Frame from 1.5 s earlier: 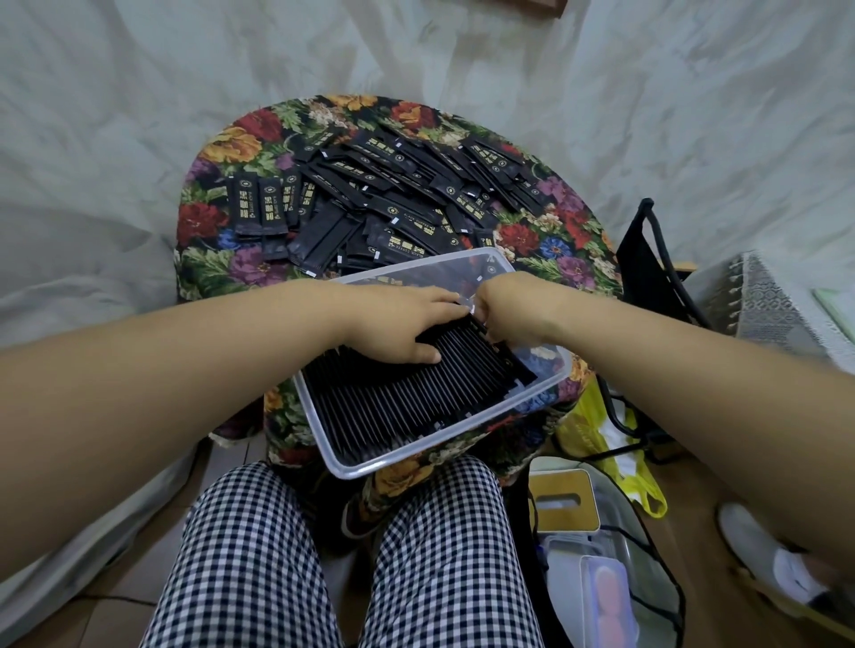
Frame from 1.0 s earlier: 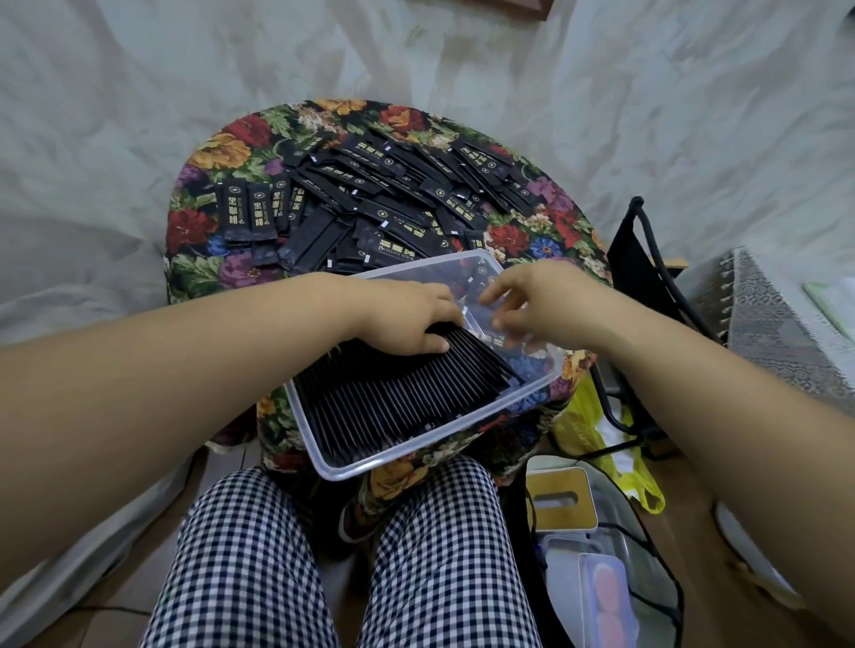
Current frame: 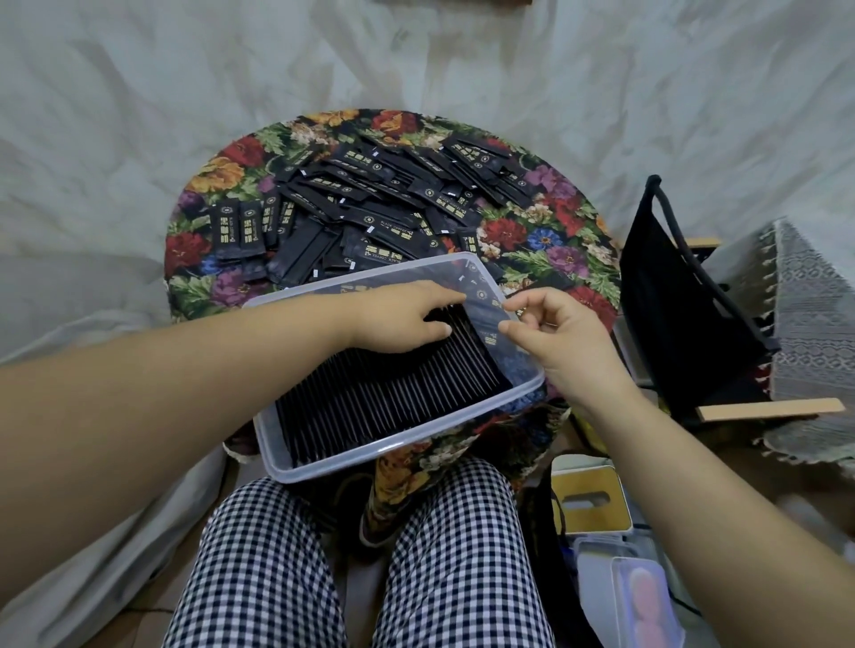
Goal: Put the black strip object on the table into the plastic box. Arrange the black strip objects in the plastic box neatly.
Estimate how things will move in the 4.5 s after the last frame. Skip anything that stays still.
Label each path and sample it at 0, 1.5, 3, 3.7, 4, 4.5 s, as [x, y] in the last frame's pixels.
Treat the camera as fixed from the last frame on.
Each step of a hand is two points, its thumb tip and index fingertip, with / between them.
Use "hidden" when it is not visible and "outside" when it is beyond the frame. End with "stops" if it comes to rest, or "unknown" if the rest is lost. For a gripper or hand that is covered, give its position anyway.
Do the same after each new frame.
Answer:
small bunch of black sachets: hidden hidden [459, 184] [443, 282] [439, 305] [375, 327]
thin stack of black sachets: hidden hidden [326, 170] [246, 248] [234, 313] [233, 319]
left hand: [453, 323]/[466, 287] [348, 229]/[346, 194] [324, 172]/[324, 158] [260, 257]/[254, 271] [278, 335]/[239, 327] [255, 351]/[239, 332]
right hand: [498, 322]/[503, 310] [422, 215]/[431, 200] [450, 189]/[455, 181] [415, 280]/[407, 280] [411, 295]/[423, 304] [357, 333]/[373, 338]

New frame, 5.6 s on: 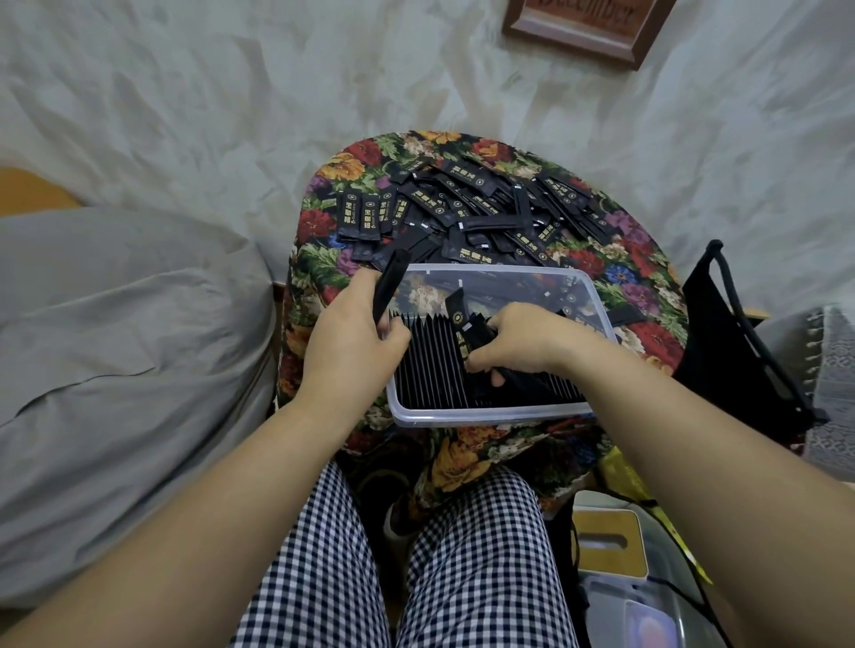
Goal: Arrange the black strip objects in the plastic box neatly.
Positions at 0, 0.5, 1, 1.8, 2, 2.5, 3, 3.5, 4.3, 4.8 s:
thin stack of black sachets: [389, 285] [389, 283] [390, 282] [389, 283] [390, 282] [391, 284] [465, 303] [475, 318] [466, 313] [461, 310]
left hand: [393, 313]/[392, 293] [394, 312]/[394, 294] [391, 313]/[392, 292] [391, 314]/[392, 294] [393, 313]/[392, 294] [401, 310]/[395, 291] [462, 315]/[467, 319] [467, 328]/[468, 341] [462, 325]/[474, 332] [460, 325]/[461, 333]
right hand: [467, 363]/[486, 372] [461, 360]/[488, 372] [460, 366]/[487, 371] [465, 361]/[494, 368] [454, 360]/[485, 366] [457, 360]/[468, 352] [463, 360]/[477, 353] [468, 363]/[474, 359] [460, 358]/[471, 356] [460, 357]/[484, 362]

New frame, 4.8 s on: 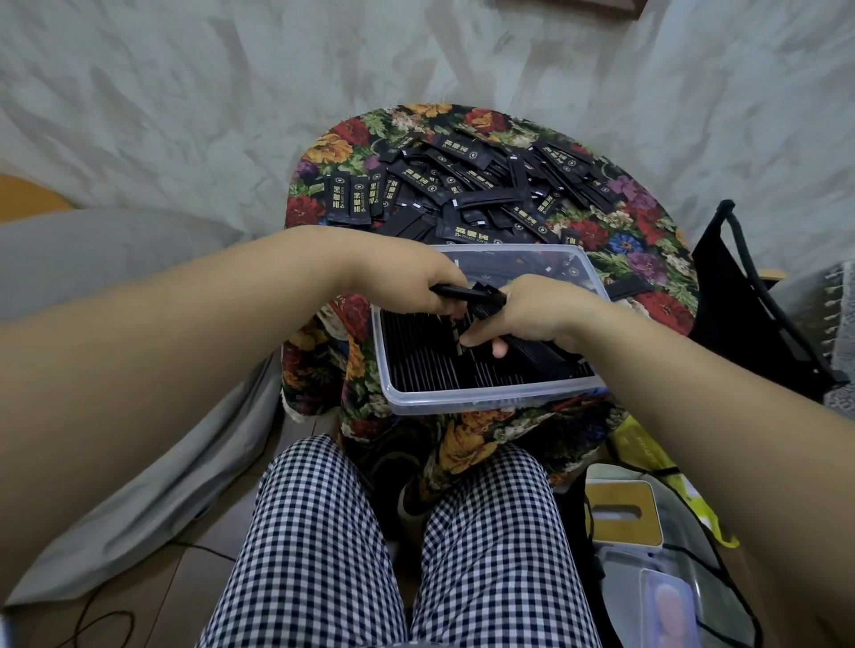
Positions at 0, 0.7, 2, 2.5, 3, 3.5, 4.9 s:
small bunch of black sachets: [490, 314] [503, 316] [536, 308] [515, 301] [500, 326] [509, 321] [508, 294]
thin stack of black sachets: [457, 293] [453, 298] [475, 256] [434, 270] [443, 279] [444, 280] [444, 286]
left hand: [456, 308]/[458, 316] [451, 315]/[455, 322] [474, 271]/[487, 277] [426, 285]/[449, 267] [425, 289]/[449, 269] [424, 288]/[449, 275] [425, 294]/[451, 277]
right hand: [457, 341]/[482, 345] [463, 334]/[499, 340] [514, 300]/[513, 294] [501, 294]/[507, 289] [479, 338]/[501, 320] [481, 346]/[497, 337] [496, 271]/[504, 260]

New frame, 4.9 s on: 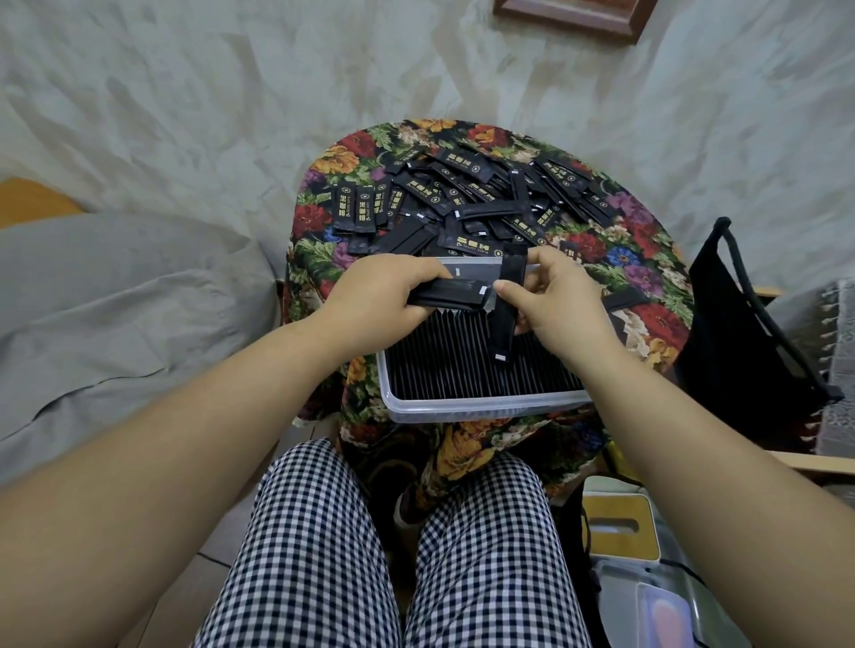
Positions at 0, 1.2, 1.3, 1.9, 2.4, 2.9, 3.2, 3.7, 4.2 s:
small bunch of black sachets: [506, 302] [489, 350] hidden hidden hidden hidden hidden hidden hidden
thin stack of black sachets: [445, 293] [445, 294] [445, 293] [474, 264] [427, 245] [426, 253] [429, 263] [433, 272] [436, 271]
black sachet: hidden hidden hidden [491, 259] [543, 273] [513, 302] [502, 312] [488, 326] [483, 343]
left hand: [426, 300]/[452, 284] [425, 299]/[448, 285] [425, 299]/[449, 285] [486, 281]/[489, 281] [446, 250]/[452, 275] [440, 259]/[446, 281] [443, 266]/[448, 284] [441, 274]/[446, 288] [441, 277]/[443, 291]
right hand: [495, 279]/[504, 268] [479, 352]/[497, 350] [479, 350]/[499, 340] [478, 279]/[485, 264] [538, 260]/[546, 261] [506, 290]/[522, 291] [494, 302]/[501, 299] [487, 327]/[491, 335] [477, 349]/[493, 335]

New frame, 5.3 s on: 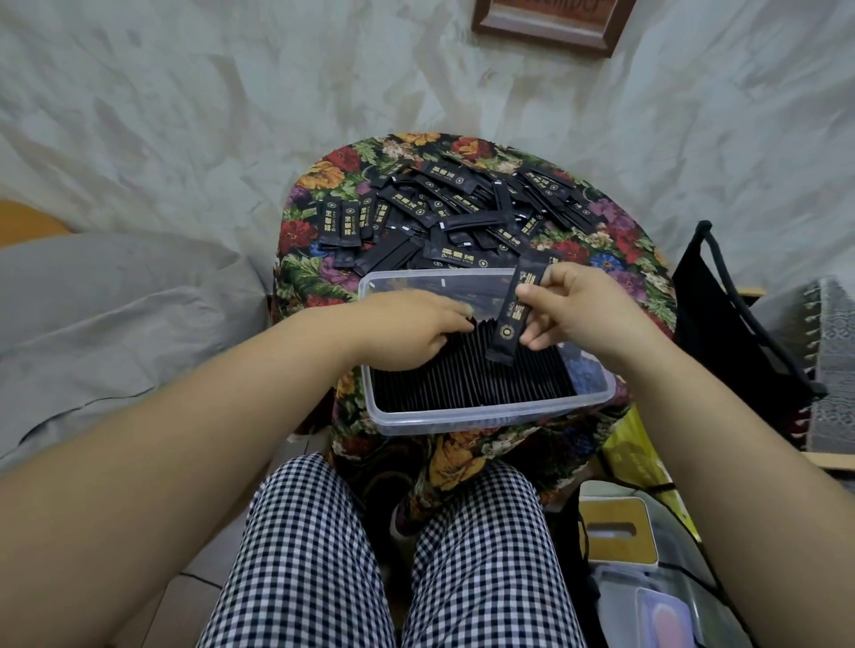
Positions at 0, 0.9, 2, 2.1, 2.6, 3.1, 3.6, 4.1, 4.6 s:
clear plastic box: [482, 351] [482, 351] [482, 351] [482, 351] [482, 351] [482, 351] [482, 351] [480, 359] [473, 368]
thin stack of black sachets: [517, 309] [487, 326] [476, 356] hidden hidden hidden hidden hidden hidden
left hand: [445, 333]/[478, 318] [441, 340]/[476, 333] [450, 329]/[466, 304] [449, 326]/[466, 308] [441, 319]/[459, 309] [445, 321]/[467, 302] [448, 327]/[473, 309] [455, 329]/[479, 312] [479, 338]/[499, 330]
right hand: [517, 289]/[527, 301] [481, 308]/[494, 313] [464, 383]/[483, 362] [468, 372]/[470, 338] [471, 354]/[451, 321] [472, 378]/[457, 329] [473, 403]/[457, 317] [543, 347]/[544, 295] [574, 339]/[570, 284]

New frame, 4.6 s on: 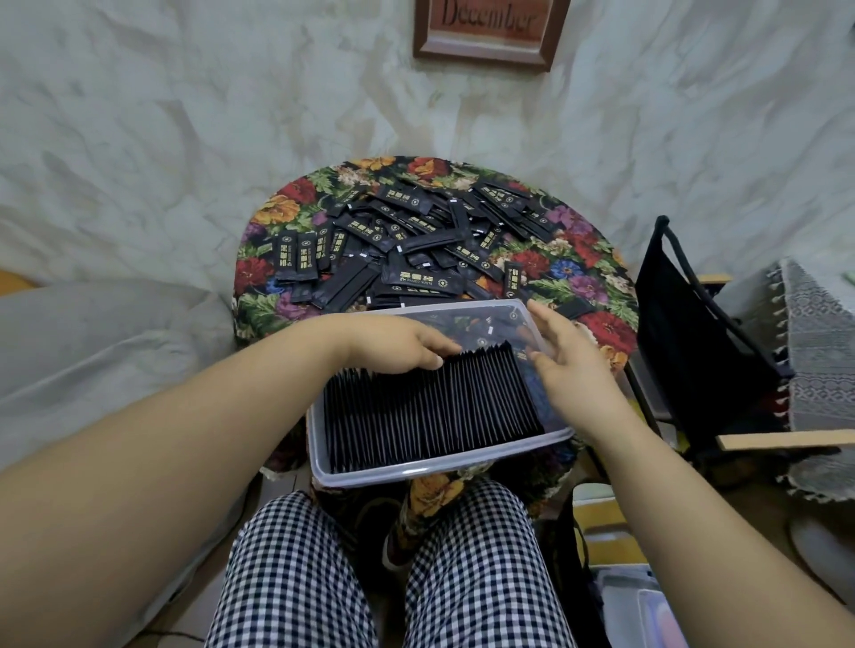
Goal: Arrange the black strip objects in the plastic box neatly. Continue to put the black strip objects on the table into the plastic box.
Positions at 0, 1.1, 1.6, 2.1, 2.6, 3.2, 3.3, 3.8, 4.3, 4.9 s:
clear plastic box: [436, 393] [435, 384] [436, 375] [438, 374] [441, 363] [445, 345] [444, 334] [440, 324] stops
left hand: [438, 361]/[461, 350] [486, 353]/[498, 327] [369, 340]/[401, 333] [389, 351]/[407, 334] [378, 316]/[404, 298] [333, 278]/[340, 278] [336, 267]/[342, 265] [344, 234]/[342, 235] [335, 245]/[318, 224] [331, 240]/[305, 238]
right hand: [533, 352]/[524, 298] [528, 342]/[522, 296] [533, 334]/[524, 288] [534, 337]/[524, 287] [535, 334]/[528, 284] [455, 247]/[452, 243] [448, 246]/[446, 246] [434, 231]/[437, 242] [385, 244]/[398, 208] [367, 229]/[387, 209]

